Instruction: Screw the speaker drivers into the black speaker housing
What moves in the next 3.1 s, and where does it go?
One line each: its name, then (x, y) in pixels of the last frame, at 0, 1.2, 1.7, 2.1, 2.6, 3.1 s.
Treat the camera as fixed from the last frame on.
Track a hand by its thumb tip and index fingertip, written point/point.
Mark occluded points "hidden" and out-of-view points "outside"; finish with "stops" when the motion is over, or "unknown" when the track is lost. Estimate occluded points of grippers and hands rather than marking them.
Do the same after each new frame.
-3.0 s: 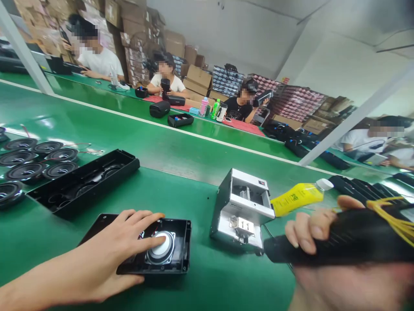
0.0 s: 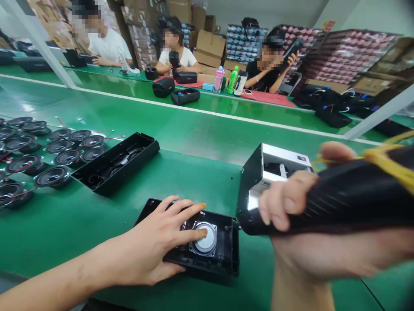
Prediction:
black electric screwdriver with yellow rubber bands: hidden (276, 178) (257, 186) (319, 194) outside (402, 202)
black speaker housing with two silver drivers: (186, 238) (189, 237) (188, 236) (189, 240) (198, 247) (200, 247)
left hand: (179, 259)/(209, 236) (180, 258)/(209, 236) (182, 260)/(210, 235) (179, 257)/(212, 243) (182, 272)/(218, 251) (180, 268)/(218, 251)

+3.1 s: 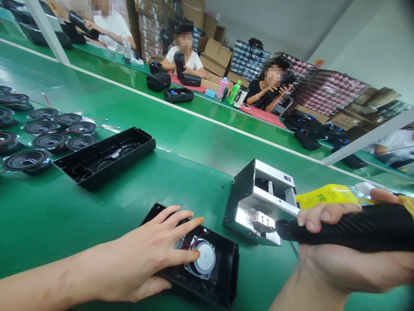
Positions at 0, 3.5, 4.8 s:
black electric screwdriver with yellow rubber bands: (359, 229) (220, 221) (365, 232)
black speaker housing with two silver drivers: (185, 254) (188, 252) (200, 257)
left hand: (162, 274)/(203, 259) (171, 275)/(198, 254) (187, 279)/(213, 260)
right hand: outside/(358, 187) (222, 231)/(219, 217) outside/(374, 192)

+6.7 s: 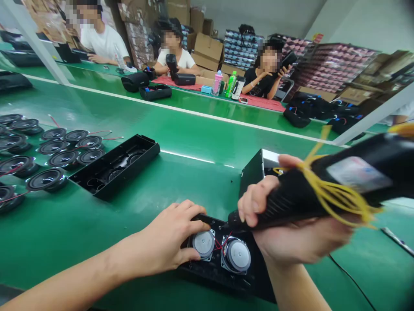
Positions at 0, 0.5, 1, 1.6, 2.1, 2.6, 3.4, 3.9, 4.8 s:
black electric screwdriver with yellow rubber bands: (327, 186) (293, 185) (274, 185) (263, 188) (251, 191) outside outside (301, 186) (219, 169)
black speaker housing with two silver drivers: (221, 253) (218, 252) (220, 253) (218, 253) (218, 252) (220, 252) (218, 252) (218, 253) (210, 250)
left hand: (197, 256)/(209, 233) (202, 261)/(211, 235) (202, 260)/(212, 234) (202, 258)/(213, 233) (203, 257)/(209, 236) (198, 261)/(211, 232) (181, 275)/(199, 243) (185, 279)/(198, 246) (190, 283)/(200, 243)
right hand: (376, 197)/(282, 158) (331, 192)/(251, 175) (310, 191)/(241, 173) (279, 197)/(232, 180) (264, 210)/(224, 186) unknown

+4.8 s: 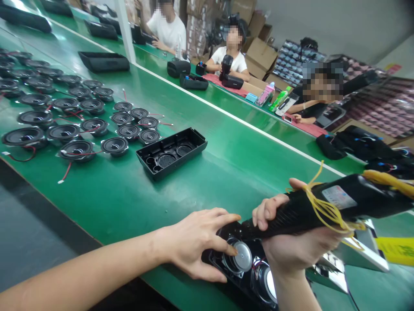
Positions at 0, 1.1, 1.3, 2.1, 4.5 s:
black electric screwdriver with yellow rubber bands: (320, 206) (300, 210) (301, 213) outside outside
black speaker housing with two silver drivers: (251, 270) (253, 270) (253, 271) (237, 259) (243, 261)
left hand: (228, 293)/(238, 256) (219, 285)/(239, 258) (215, 282)/(238, 259) (203, 267)/(238, 239) (242, 289)/(257, 267)
right hand: (363, 220)/(292, 182) (327, 238)/(269, 194) (345, 233)/(281, 185) unknown

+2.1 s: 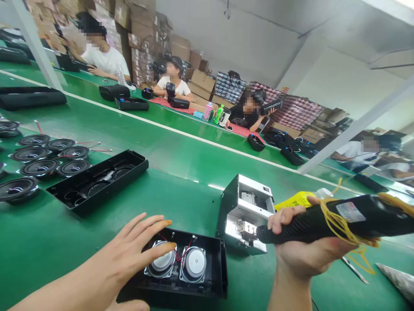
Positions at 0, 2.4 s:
black electric screwdriver with yellow rubber bands: (330, 220) (260, 268)
left hand: (142, 294)/(171, 246) (181, 294)/(196, 265)
right hand: (366, 242)/(301, 203) (255, 246)/(246, 286)

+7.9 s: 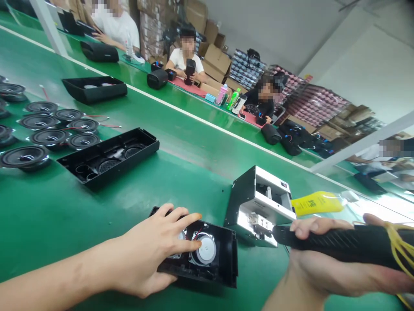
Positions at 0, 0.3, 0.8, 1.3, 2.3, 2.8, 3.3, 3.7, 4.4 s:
black electric screwdriver with yellow rubber bands: (359, 245) (358, 245) (325, 254) (283, 265) (245, 248) (290, 259) (350, 274) (413, 290) (389, 265)
black speaker housing with two silver drivers: (190, 247) (190, 246) (188, 249) (188, 249) (186, 247) (186, 235) (186, 242) (187, 246) (187, 248)
left hand: (174, 276)/(204, 250) (172, 276)/(204, 248) (155, 277)/(187, 239) (161, 274)/(185, 242) (165, 278)/(183, 245) (166, 257)/(183, 242) (159, 263)/(185, 242) (149, 256)/(184, 239) (152, 258)/(183, 237)
right hand: outside/(365, 214) outside/(355, 210) unknown

